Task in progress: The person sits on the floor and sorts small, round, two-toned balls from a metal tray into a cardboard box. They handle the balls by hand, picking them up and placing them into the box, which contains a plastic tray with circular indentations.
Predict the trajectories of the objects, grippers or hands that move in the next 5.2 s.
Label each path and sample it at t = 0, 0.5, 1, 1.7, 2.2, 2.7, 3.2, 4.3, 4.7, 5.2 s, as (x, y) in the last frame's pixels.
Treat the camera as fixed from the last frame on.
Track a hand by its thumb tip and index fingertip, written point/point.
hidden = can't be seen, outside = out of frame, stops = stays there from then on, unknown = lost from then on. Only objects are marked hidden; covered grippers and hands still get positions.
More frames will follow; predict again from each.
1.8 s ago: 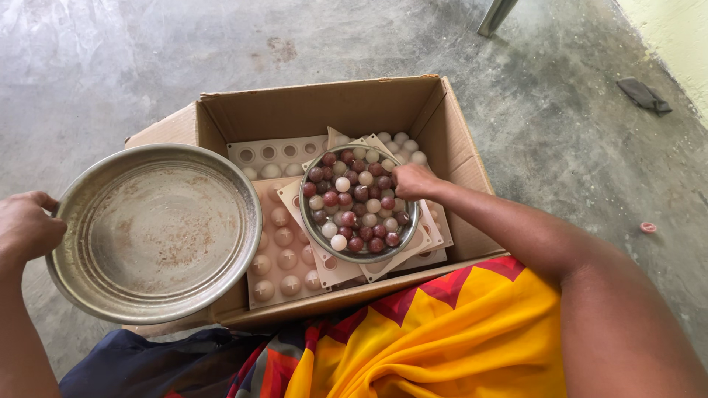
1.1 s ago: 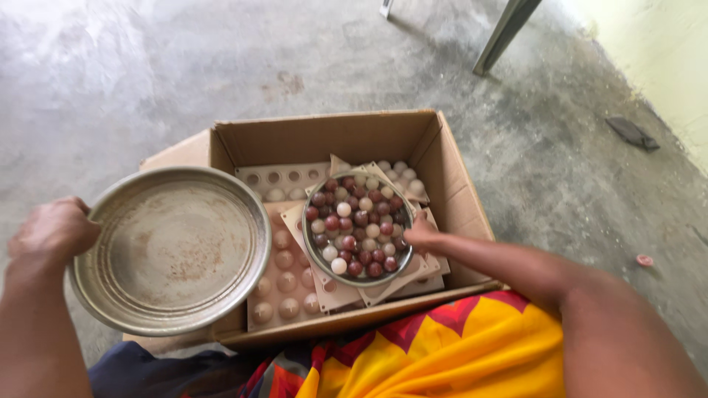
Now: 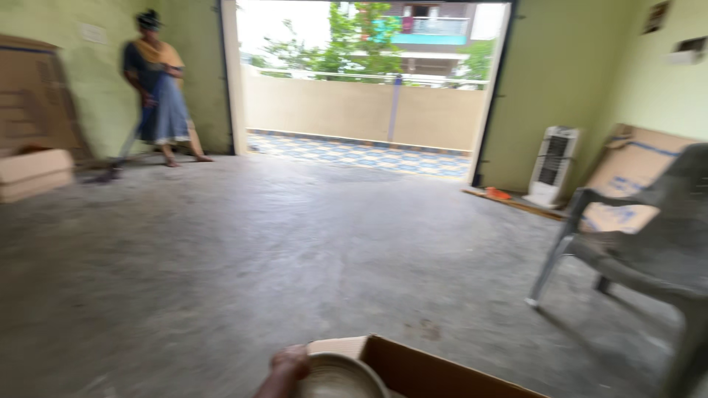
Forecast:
shallow steel plate: (337, 385) outside outside outside outside outside outside outside stops
left hand: (304, 359)/(306, 353) (318, 363)/(318, 353) (320, 363)/(323, 348) (323, 350)/(327, 340) (319, 338)/(326, 334) (398, 382)/(404, 373) outside/(417, 395) (342, 390)/(340, 392) outside outside/(365, 390)

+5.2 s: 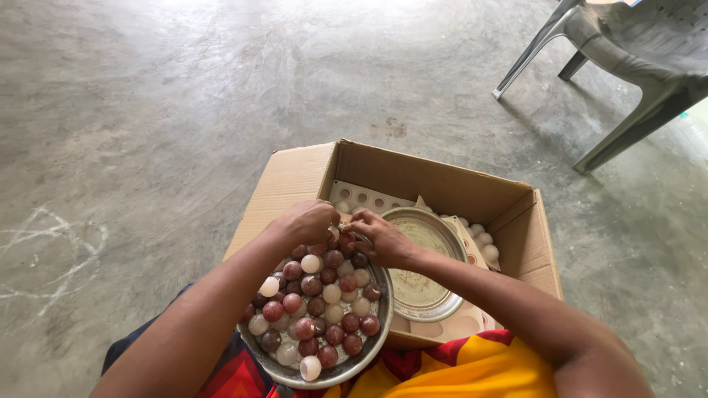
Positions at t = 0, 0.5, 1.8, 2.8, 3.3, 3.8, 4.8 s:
shallow steel plate: (415, 263) (415, 263) (434, 267) (431, 271) stops
red ball: (346, 240) (420, 247) (427, 268) stops
left hand: (326, 236)/(334, 227) (330, 236)/(340, 231) (334, 240)/(344, 230) (333, 241)/(340, 231) (389, 239)/(378, 220) (326, 239)/(323, 246) (382, 229)/(377, 203)
right hand: (349, 247)/(343, 233) (418, 248)/(421, 241) (480, 253)/(480, 242) (468, 254)/(473, 239) (391, 245)/(388, 237) (428, 250)/(427, 245) (390, 251)/(384, 222)

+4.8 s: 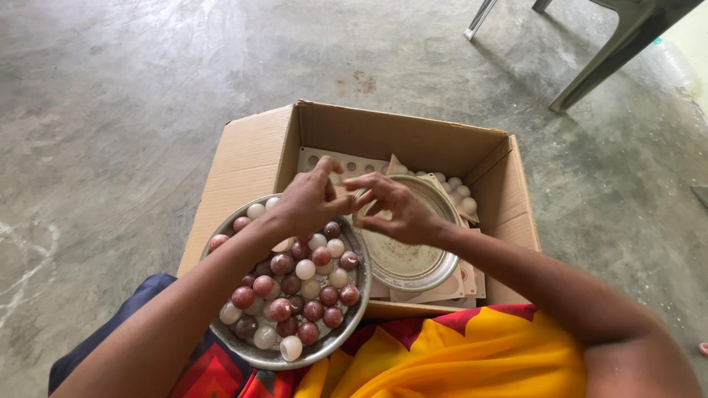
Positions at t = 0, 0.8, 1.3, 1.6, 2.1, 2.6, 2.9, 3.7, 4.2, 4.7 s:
white ball: hidden hidden (354, 207) (411, 198) (416, 222) hidden hidden hidden hidden hidden
dark maroon ball: hidden hidden hidden hidden hidden hidden (305, 219) (396, 199) (391, 208) (390, 208)
red ball: hidden hidden hidden hidden hidden hidden hidden hidden (333, 202) (354, 187)
left hand: (347, 200)/(340, 172) (274, 204)/(275, 205) (352, 205)/(337, 202) (315, 230)/(305, 213) (298, 233)/(305, 220) (296, 219)/(301, 210) (304, 217)/(307, 209) (327, 235)/(316, 219) (336, 217)/(333, 206) (349, 211)/(340, 211)
right hand: (359, 223)/(349, 192) (397, 232)/(391, 221) (353, 221)/(345, 192) (411, 206)/(404, 198) (422, 226)/(415, 212) (393, 209)/(387, 200) (362, 229)/(352, 214) (397, 202)/(400, 196) (399, 208)/(389, 200) (355, 200)/(350, 187)

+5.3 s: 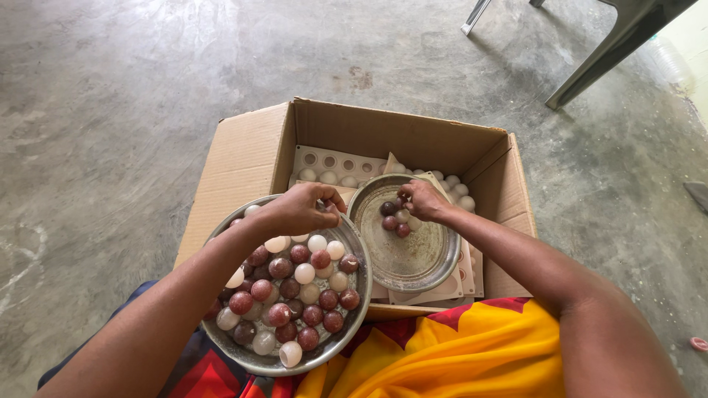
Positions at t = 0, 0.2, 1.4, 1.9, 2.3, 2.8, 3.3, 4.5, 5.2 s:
dark red ball: (329, 207) (325, 201) (323, 204) (343, 201) (356, 198) (378, 203) (388, 201) stops
white ball: hidden hidden hidden hidden hidden hidden hidden (322, 236) (326, 213)
left hand: (335, 217)/(338, 214) (338, 216)/(338, 209) (341, 209)/(330, 208) (345, 204)/(333, 184) (348, 217)/(340, 203) (303, 253)/(325, 237) (308, 251)/(325, 235) (307, 240)/(331, 229) (331, 202)/(329, 202)
right hand: (405, 205)/(399, 195) (398, 204)/(399, 196) (424, 210)/(420, 204) (385, 203)/(375, 178) (391, 188)/(385, 189) (387, 215)/(373, 192) (388, 195)/(384, 188) (399, 197)/(384, 184) (405, 186)/(405, 181)

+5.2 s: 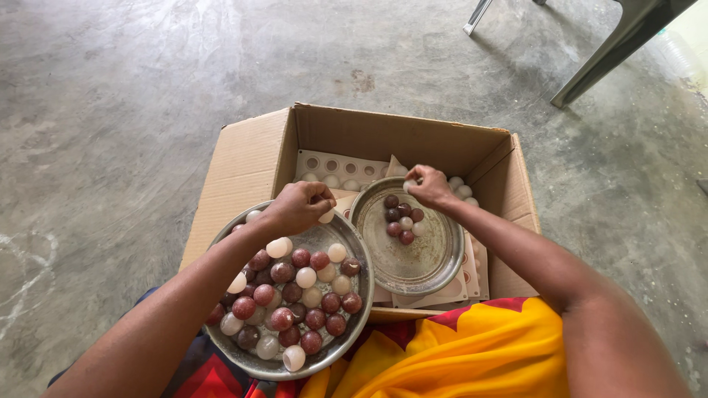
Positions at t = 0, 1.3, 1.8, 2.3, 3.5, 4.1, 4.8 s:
white ball: (409, 186) hidden hidden hidden hidden (424, 204) (424, 204)
red ball: hidden hidden (322, 260) (310, 261) (402, 200) (442, 217) (443, 217)
left hand: (331, 204)/(330, 205) (281, 274)/(287, 235) (271, 246)/(285, 240) (276, 257)/(288, 229) (285, 256)/(290, 241) (291, 254)/(296, 238) (299, 249)/(305, 232)
right hand: (407, 186)/(407, 181) (417, 193)/(414, 186) (416, 190)/(412, 181) (313, 271)/(294, 253) (397, 204)/(396, 192) (430, 216)/(435, 207) (430, 225)/(434, 223)

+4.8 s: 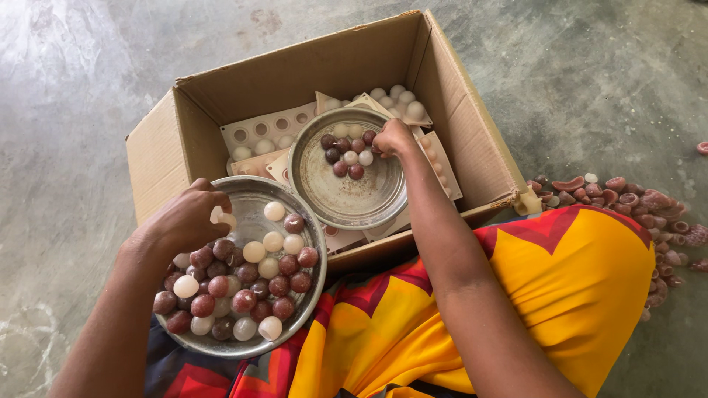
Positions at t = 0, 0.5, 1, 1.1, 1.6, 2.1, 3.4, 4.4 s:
white ball: (220, 214) (223, 212) (260, 187) (257, 184) (262, 167) (337, 156) hidden hidden
white ball: (227, 222) (236, 221) (249, 200) (246, 197) (255, 183) (259, 170) (337, 162) hidden
left hand: (226, 230)/(228, 211) (236, 228)/(238, 211) (243, 194)/(257, 176) (242, 187)/(254, 168) (252, 165)/(264, 156) (256, 168)/(263, 157) (271, 176)/(265, 182) (272, 178)/(256, 166)
right hand: (374, 147)/(378, 144) (369, 152)/(386, 143) (276, 164)/(274, 161) (256, 172)/(258, 164) (267, 157)/(263, 145) (333, 164)/(337, 152) (335, 168)/(335, 161) (270, 206)/(251, 176)

